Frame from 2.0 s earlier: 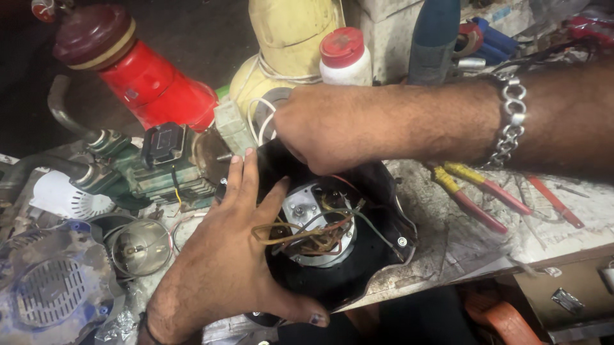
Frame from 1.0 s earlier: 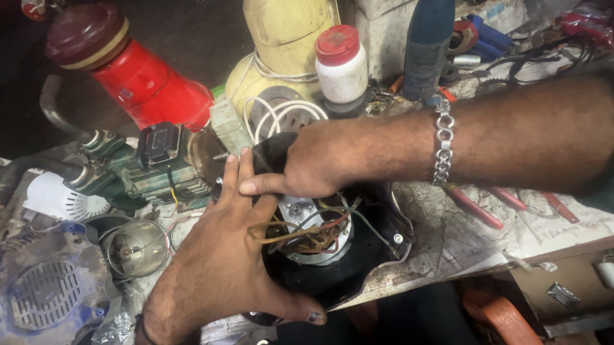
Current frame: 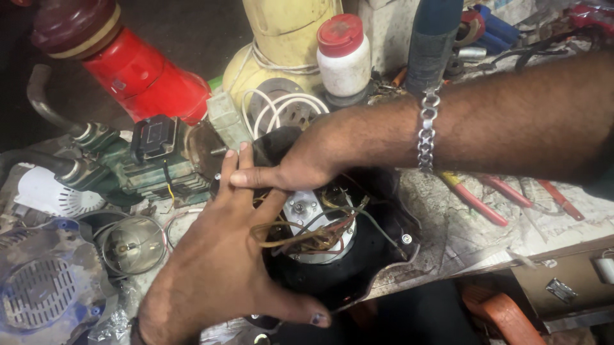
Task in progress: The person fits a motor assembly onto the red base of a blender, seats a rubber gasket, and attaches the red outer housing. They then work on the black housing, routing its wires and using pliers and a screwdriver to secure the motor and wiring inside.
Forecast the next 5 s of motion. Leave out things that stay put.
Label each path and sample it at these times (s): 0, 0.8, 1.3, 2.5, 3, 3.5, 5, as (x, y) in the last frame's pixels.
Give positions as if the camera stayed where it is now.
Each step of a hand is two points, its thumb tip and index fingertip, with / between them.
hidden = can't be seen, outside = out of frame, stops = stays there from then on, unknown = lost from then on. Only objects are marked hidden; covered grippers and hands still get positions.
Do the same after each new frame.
black blender housing with motor and wires: (321, 232) (311, 228) (314, 225) (317, 220) (322, 217) (328, 215) (332, 214)
green-handled screwdriver: hidden hidden hidden (545, 146) (547, 142) hidden (345, 108)
left hand: (318, 316)/(282, 172) (318, 312)/(242, 141) (316, 305)/(252, 141) (315, 313)/(255, 142) (324, 313)/(267, 137) (336, 314)/(274, 139) (338, 306)/(277, 135)
right hand: (235, 177)/(276, 156) (260, 176)/(280, 166) (262, 182)/(283, 174) (483, 96)/(481, 71) (555, 151)/(557, 139) unknown

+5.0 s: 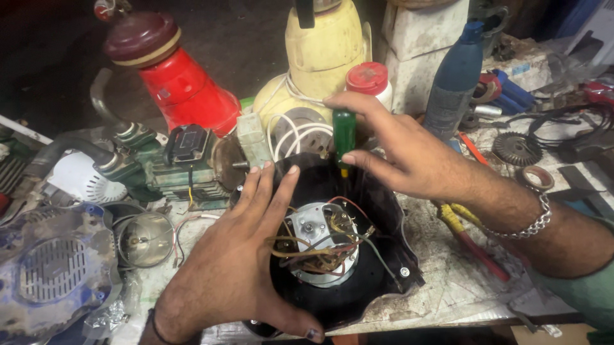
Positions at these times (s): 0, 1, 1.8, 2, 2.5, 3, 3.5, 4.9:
black blender housing with motor and wires: (322, 244) (320, 245) (318, 252) stops
green-handled screwdriver: (344, 153) (343, 154) (335, 158) (331, 163) (323, 170) (326, 177) (332, 170) (324, 169)
left hand: (315, 335)/(285, 165) (314, 336)/(284, 166) (314, 337)/(282, 170) (316, 338)/(281, 174) stops
right hand: (345, 160)/(331, 98) (347, 161)/(331, 100) (331, 175)/(311, 122) (332, 173)/(312, 120) (321, 190)/(301, 127) (323, 184)/(299, 134) (331, 189)/(307, 136) (321, 188)/(300, 140)

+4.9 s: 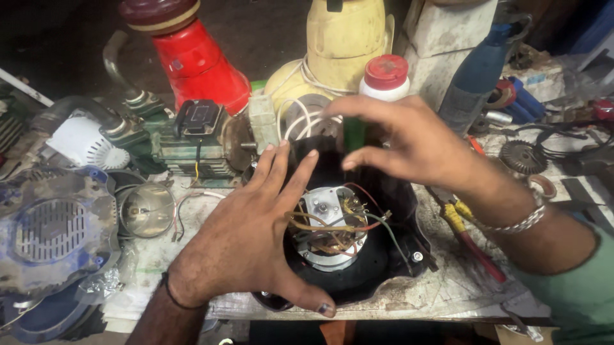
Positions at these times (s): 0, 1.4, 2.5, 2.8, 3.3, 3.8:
green-handled screwdriver: (354, 142) (362, 150) (360, 155) (354, 148) (359, 155) (352, 148)
right hand: (342, 165)/(326, 115) (349, 170)/(333, 122) (345, 174)/(328, 131) (347, 170)/(329, 120) (349, 175)/(326, 131) (342, 171)/(327, 123)

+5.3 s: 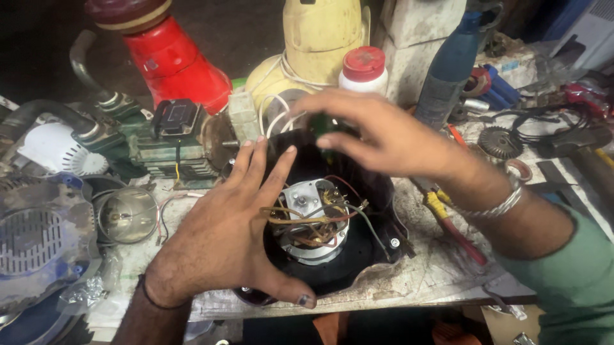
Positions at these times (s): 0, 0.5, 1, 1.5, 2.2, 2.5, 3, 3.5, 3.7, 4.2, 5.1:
black blender housing with motor and wires: (312, 222) (313, 222) (313, 225) (312, 226) (311, 224) (311, 224) (311, 228) (314, 225) (296, 222) (282, 219) (300, 194)
green-handled screwdriver: (324, 134) (327, 138) (329, 136) (330, 133) (333, 140) (332, 132) (339, 137) (601, 149) (600, 202) (590, 212) (514, 189)
left hand: (307, 306)/(281, 146) (309, 304)/(282, 146) (310, 305)/(281, 147) (308, 306)/(282, 149) (305, 306)/(284, 145) (303, 305)/(284, 146) (304, 308)/(283, 143) (241, 256)/(243, 170) (208, 220)/(215, 202) (234, 259)/(230, 252) (375, 260)/(348, 256)
right hand: (319, 145)/(297, 109) (315, 149)/(285, 107) (321, 152)/(294, 111) (322, 148)/(305, 96) (327, 150)/(295, 108) (325, 149)/(308, 101) (331, 146)/(312, 91) (606, 162)/outside (605, 215)/outside (575, 243)/(575, 230) (476, 232)/(470, 211)

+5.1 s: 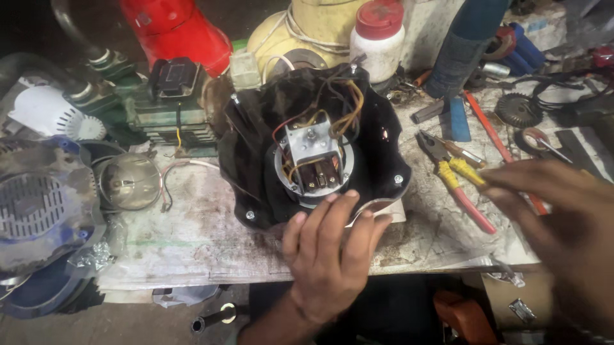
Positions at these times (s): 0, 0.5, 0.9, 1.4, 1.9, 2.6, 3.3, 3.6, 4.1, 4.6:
black blender housing with motor and wires: (315, 155) (314, 151) (314, 149) (308, 144) (324, 144) (343, 143) (335, 158) stops
left hand: (389, 222)/(365, 217) (304, 274)/(266, 171) (334, 250)/(293, 215) (358, 197)/(354, 185) (390, 207)/(370, 190) (335, 231)/(321, 60) (329, 176)/(297, 129) (314, 182)/(297, 134) (309, 173)/(293, 138) (313, 170)/(297, 134)
right hand: (493, 196)/(489, 175) (397, 159)/(406, 133) (400, 98)/(379, 89) (365, 55)/(349, 35) (419, 55)/(409, 41) (386, 84)/(370, 77) (338, 100)/(344, 100) (343, 119)/(346, 120) (343, 120)/(349, 121) (337, 119)/(338, 117)

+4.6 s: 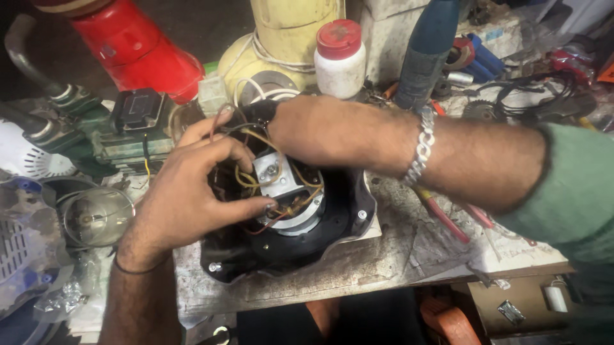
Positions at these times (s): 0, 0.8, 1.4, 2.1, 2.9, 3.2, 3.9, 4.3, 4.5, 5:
black blender housing with motor and wires: (286, 192) (287, 202) (281, 203) (286, 198) (287, 203) (287, 203) (285, 203) (287, 232) (287, 239) (274, 235)
left hand: (266, 206)/(246, 170) (215, 170)/(173, 124) (212, 174)/(168, 124) (217, 161)/(178, 116) (302, 154)/(300, 139) (308, 157)/(304, 140) (304, 283)/(275, 148) (329, 317)/(227, 168) (332, 325)/(222, 182) (314, 319)/(212, 189)
right hand: (292, 148)/(295, 144) (301, 146)/(286, 140) (291, 145)/(277, 150) (296, 135)/(295, 128) (356, 145)/(317, 130) (361, 139)/(322, 131) (289, 140)/(303, 140) (294, 175)/(304, 173) (296, 178)/(303, 175) (275, 175)/(275, 175)

